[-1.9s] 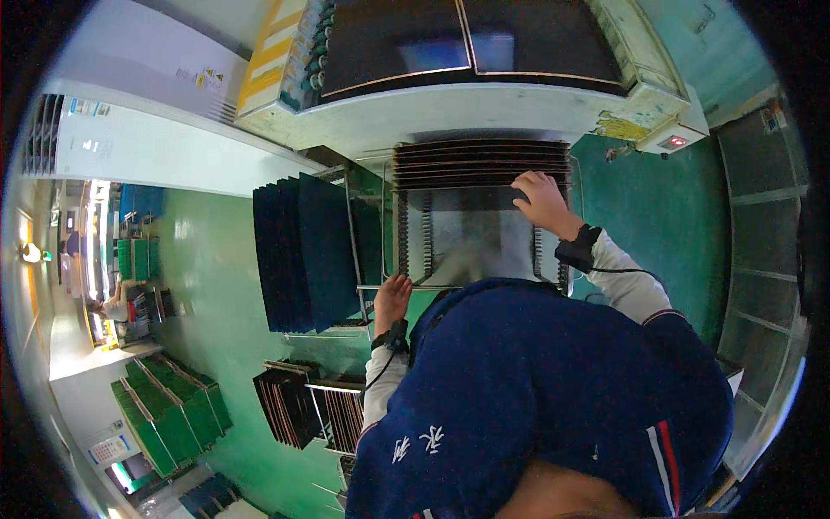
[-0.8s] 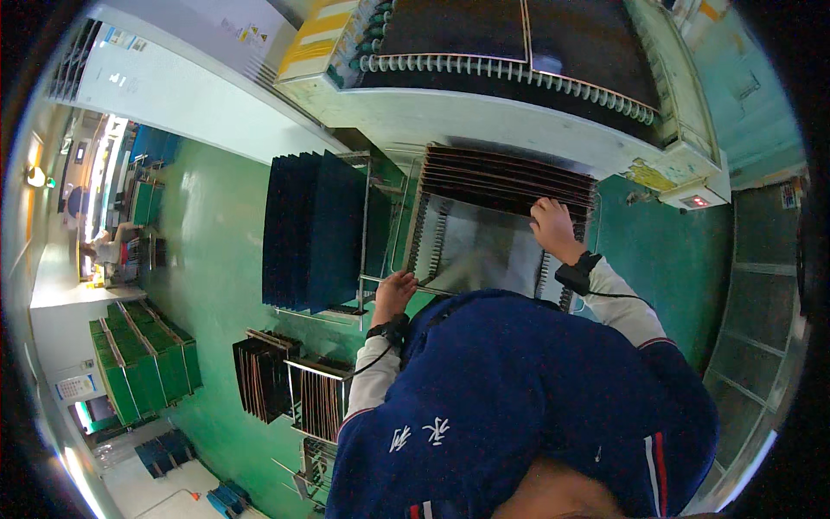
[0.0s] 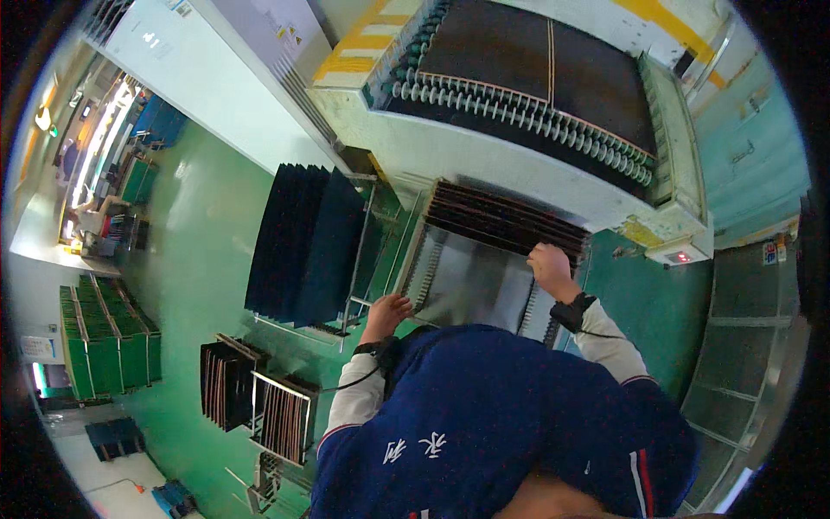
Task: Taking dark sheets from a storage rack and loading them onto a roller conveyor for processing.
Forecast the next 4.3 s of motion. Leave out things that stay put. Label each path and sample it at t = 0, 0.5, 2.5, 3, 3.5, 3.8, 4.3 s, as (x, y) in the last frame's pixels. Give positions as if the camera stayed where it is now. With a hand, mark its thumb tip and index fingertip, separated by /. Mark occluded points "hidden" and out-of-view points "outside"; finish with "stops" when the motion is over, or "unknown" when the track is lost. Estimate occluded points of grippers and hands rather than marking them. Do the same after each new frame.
dark copper-edged sheet: (499, 240) (500, 218) (450, 133) (461, 119) (466, 112) (467, 102) (469, 96)
dark copper-edged sheet: (502, 234) (508, 213) (574, 181) (586, 172) (598, 163) (596, 152) (596, 146)
left hand: (392, 294)/(400, 295) (415, 287)/(420, 284) (387, 222)/(392, 209) (389, 204)/(394, 192) (386, 190)/(390, 180) (391, 176)/(394, 169) (394, 166)/(397, 166)
right hand: (532, 263)/(536, 263) (574, 244)/(580, 243) (625, 270)/(617, 259) (626, 276)/(620, 268) (635, 263)/(631, 257) (635, 251)/(630, 245) (638, 241)/(633, 236)

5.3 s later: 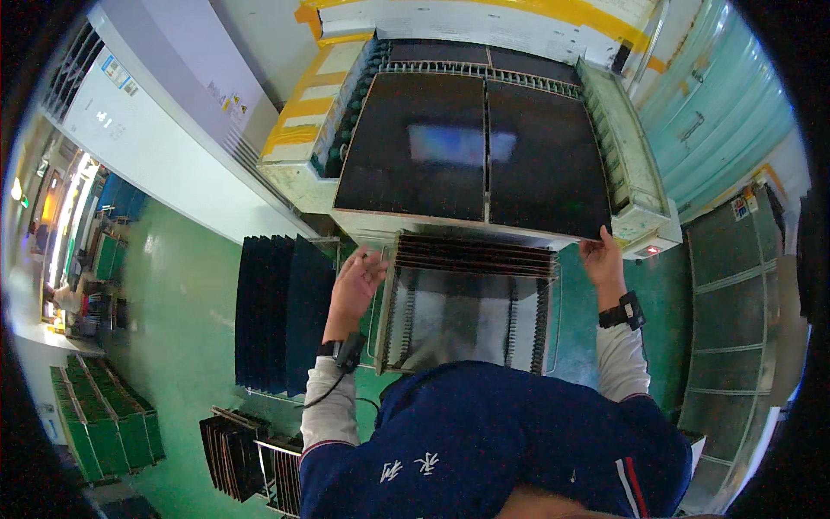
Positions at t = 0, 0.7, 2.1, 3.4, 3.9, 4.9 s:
dark copper-edged sheet: (547, 156) (535, 83) stops
dark copper-edged sheet: hidden hidden (465, 267) (463, 260) (478, 231) (450, 243)
dark copper-edged sheet: hidden hidden (466, 262) (460, 263) (471, 239) (457, 244)
left hand: (357, 259)/(366, 248) (371, 345)/(376, 341) (376, 345)/(381, 346) (382, 338)/(386, 339) (393, 338)/(399, 341) (394, 339)/(400, 332)
right hand: (605, 226)/(596, 226) (581, 233)/(571, 237) (498, 281)/(505, 278) (505, 275)/(513, 269) (551, 252)/(551, 239) (526, 267)/(513, 269)

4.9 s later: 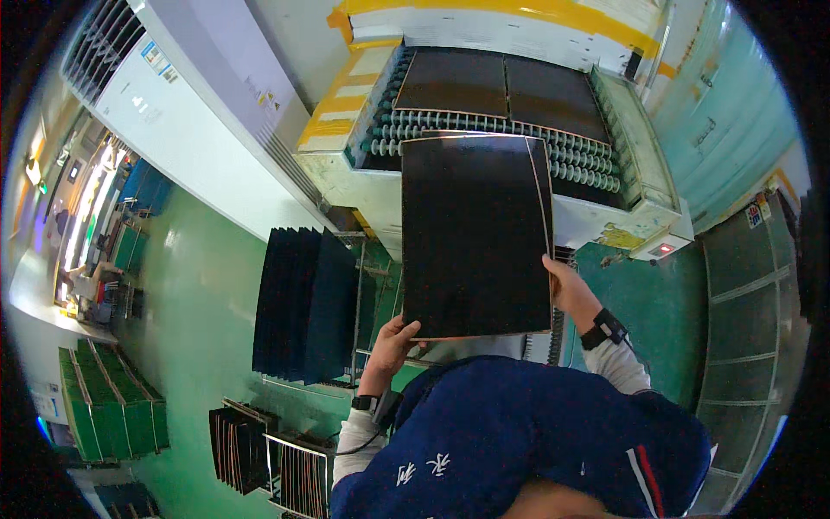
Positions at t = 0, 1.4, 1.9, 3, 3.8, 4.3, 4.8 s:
dark copper-edged sheet: (473, 236) (459, 179) (460, 162) (456, 147) (448, 122) stops
dark copper-edged sheet: (481, 234) (579, 199) (579, 183) (571, 170) (570, 156) (562, 138) (562, 138)
left hand: (417, 322)/(424, 317) (375, 263)/(376, 255) (379, 239)/(379, 232) (376, 219)/(376, 225) (382, 267)/(388, 258) (399, 331)/(406, 330) (394, 337)/(398, 335)
right hand: (546, 258)/(534, 260) (609, 283)/(599, 279) (601, 261)/(594, 257) (597, 246)/(592, 245) (597, 229)/(590, 235) (569, 234)/(558, 237) (525, 278)/(527, 262)

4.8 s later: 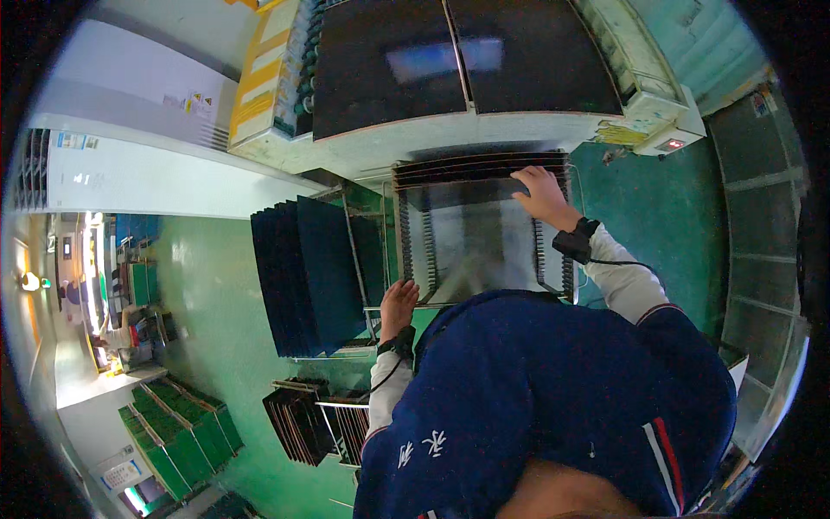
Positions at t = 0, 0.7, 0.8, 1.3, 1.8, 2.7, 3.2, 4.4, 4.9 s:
dark copper-edged sheet: hidden (468, 184) (469, 178) (463, 185) (464, 186) (433, 174) (408, 199) (376, 176) (372, 156)
dark copper-edged sheet: hidden (475, 176) (477, 168) (470, 170) (470, 169) (446, 145) (431, 165) (547, 135) (554, 119)
left hand: (397, 285)/(402, 280) (395, 282)/(404, 279) (400, 278)/(409, 277) (402, 276)/(411, 275) (405, 268)/(420, 264) (438, 267)/(444, 260) (402, 280)/(405, 274) (350, 254)/(356, 246) (348, 247)/(342, 233)
right hand: (518, 195)/(517, 176) (505, 185)/(509, 179) (511, 185)/(517, 182) (515, 175)/(517, 171) (519, 174)/(519, 164) (529, 151)/(522, 143) (513, 174)/(505, 169) (612, 186)/(590, 184) (623, 209)/(609, 201)

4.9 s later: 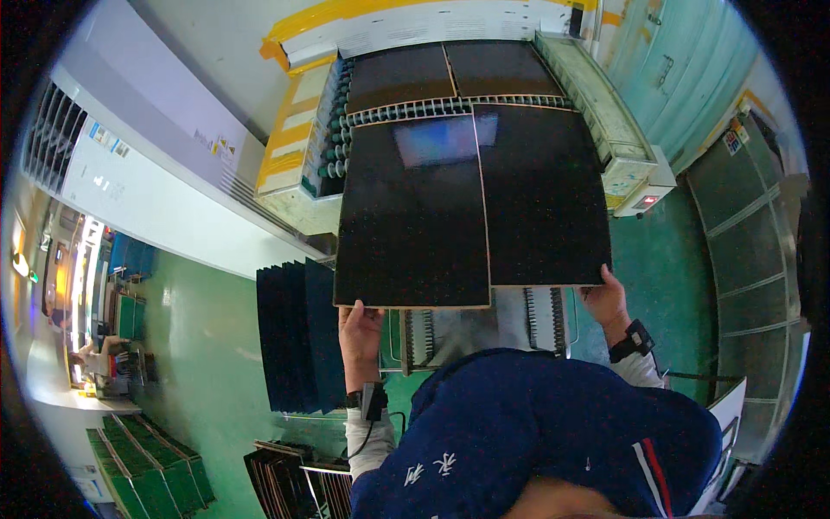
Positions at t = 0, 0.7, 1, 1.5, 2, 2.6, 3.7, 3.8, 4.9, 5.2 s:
dark copper-edged sheet: (414, 208) (407, 179) (405, 172) (407, 164) (407, 155) (395, 105) stops
dark copper-edged sheet: (542, 192) (541, 177) (539, 170) (537, 162) (533, 152) (531, 140) (527, 121) (526, 121) (497, 75) (497, 75)
left hand: (360, 303)/(355, 291) (355, 269)/(350, 257) (353, 260)/(349, 251) (354, 251)/(353, 244) (357, 256)/(356, 243) (395, 328)/(398, 322) (397, 343)/(397, 338) stops
right hand: (605, 264)/(593, 260) (596, 243)/(589, 237) (594, 234)/(588, 228) (591, 226)/(585, 222) (588, 223)/(582, 229) (580, 211)/(572, 215) (577, 186)/(568, 191) (576, 185)/(567, 190) (508, 251)/(506, 237) (505, 249)/(507, 245)

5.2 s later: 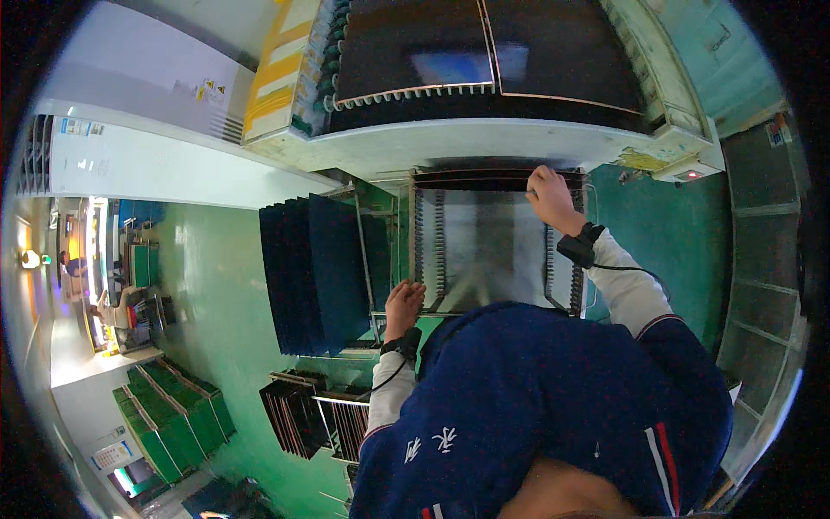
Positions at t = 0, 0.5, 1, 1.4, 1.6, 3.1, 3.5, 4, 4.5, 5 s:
dark copper-edged sheet: (493, 186) (493, 185) (496, 181) (490, 184) (488, 188) (414, 169) (398, 167) (407, 147) (411, 127) (412, 107)
dark copper-edged sheet: (495, 179) (494, 178) (497, 175) (493, 178) (490, 181) (449, 161) (542, 145) (567, 143) (582, 118) (576, 99)
left hand: (404, 286)/(406, 279) (406, 285)/(409, 280) (409, 284)/(413, 278) (410, 281)/(413, 274) (409, 281)/(412, 275) (390, 284)/(398, 271) (387, 267)/(390, 255) (374, 247)/(375, 237) (366, 221)/(372, 219) (366, 195)/(372, 196)
right hand: (529, 195)/(532, 191) (528, 198)/(528, 190) (528, 192)/(531, 193) (528, 190)/(533, 190) (528, 184)/(534, 183) (532, 152)/(517, 156) (623, 162)/(607, 159) (634, 215)/(623, 206) (648, 208)/(639, 199) (644, 183)/(637, 174)

